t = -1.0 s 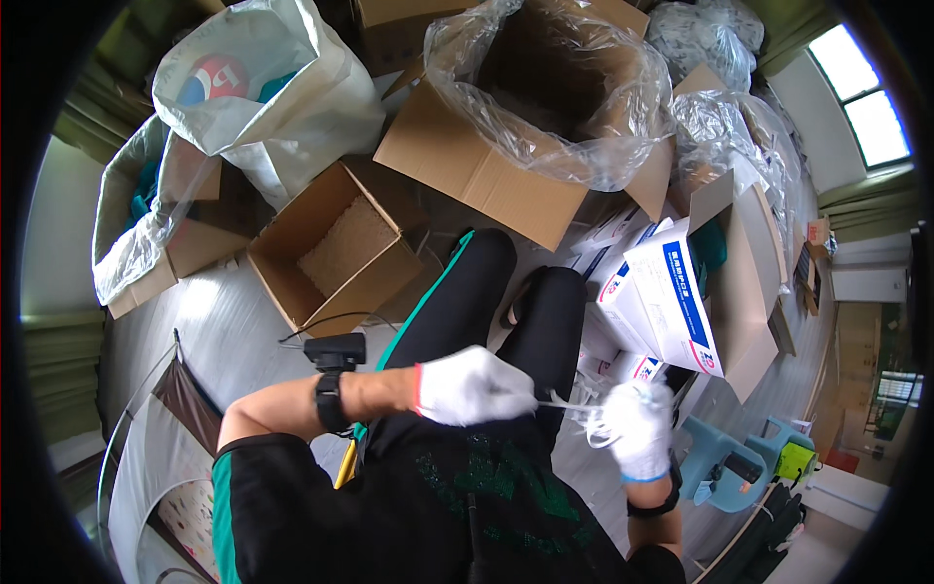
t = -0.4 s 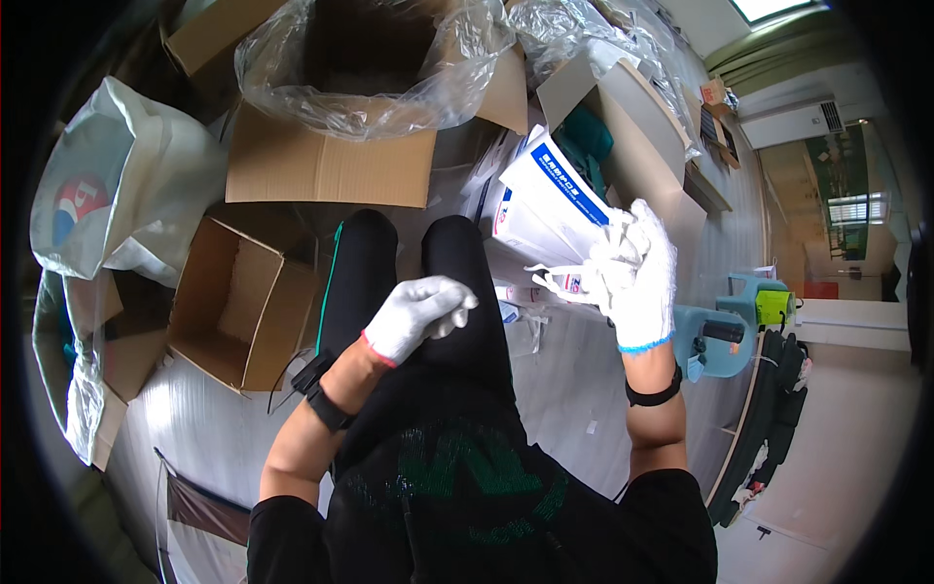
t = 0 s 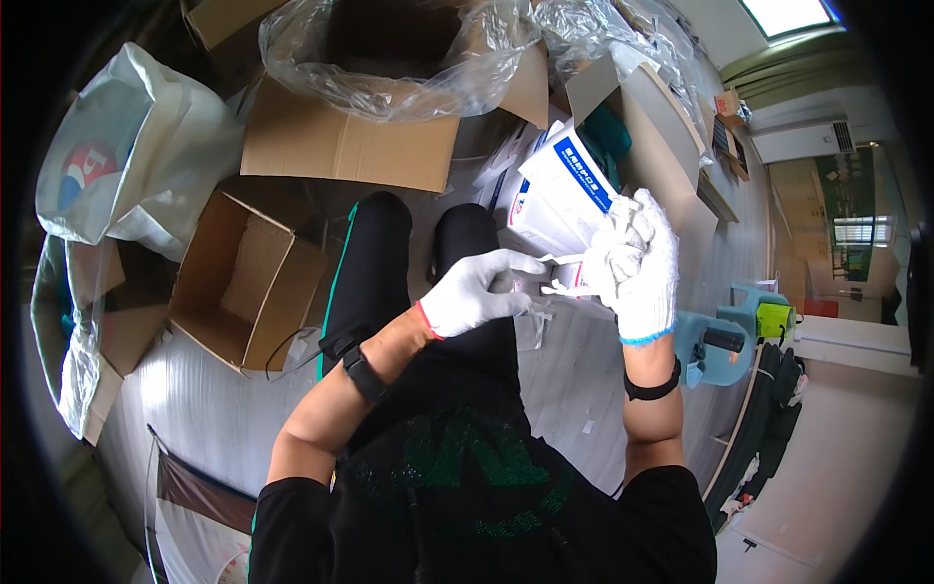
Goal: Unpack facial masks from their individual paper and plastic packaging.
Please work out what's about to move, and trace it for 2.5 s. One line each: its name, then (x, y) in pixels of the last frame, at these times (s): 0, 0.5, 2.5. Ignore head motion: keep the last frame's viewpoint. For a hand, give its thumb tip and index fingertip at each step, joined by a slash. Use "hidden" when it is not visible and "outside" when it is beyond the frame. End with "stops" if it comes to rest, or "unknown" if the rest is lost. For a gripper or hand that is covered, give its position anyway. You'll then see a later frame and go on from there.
bunch of white mask straps: (610, 255) (599, 256) (611, 300)
left hand: (525, 305)/(540, 270) (558, 308)/(558, 314) (219, 268)/(225, 273)
right hand: (650, 199)/(634, 209) (629, 192)/(626, 219) (594, 281)/(587, 289)

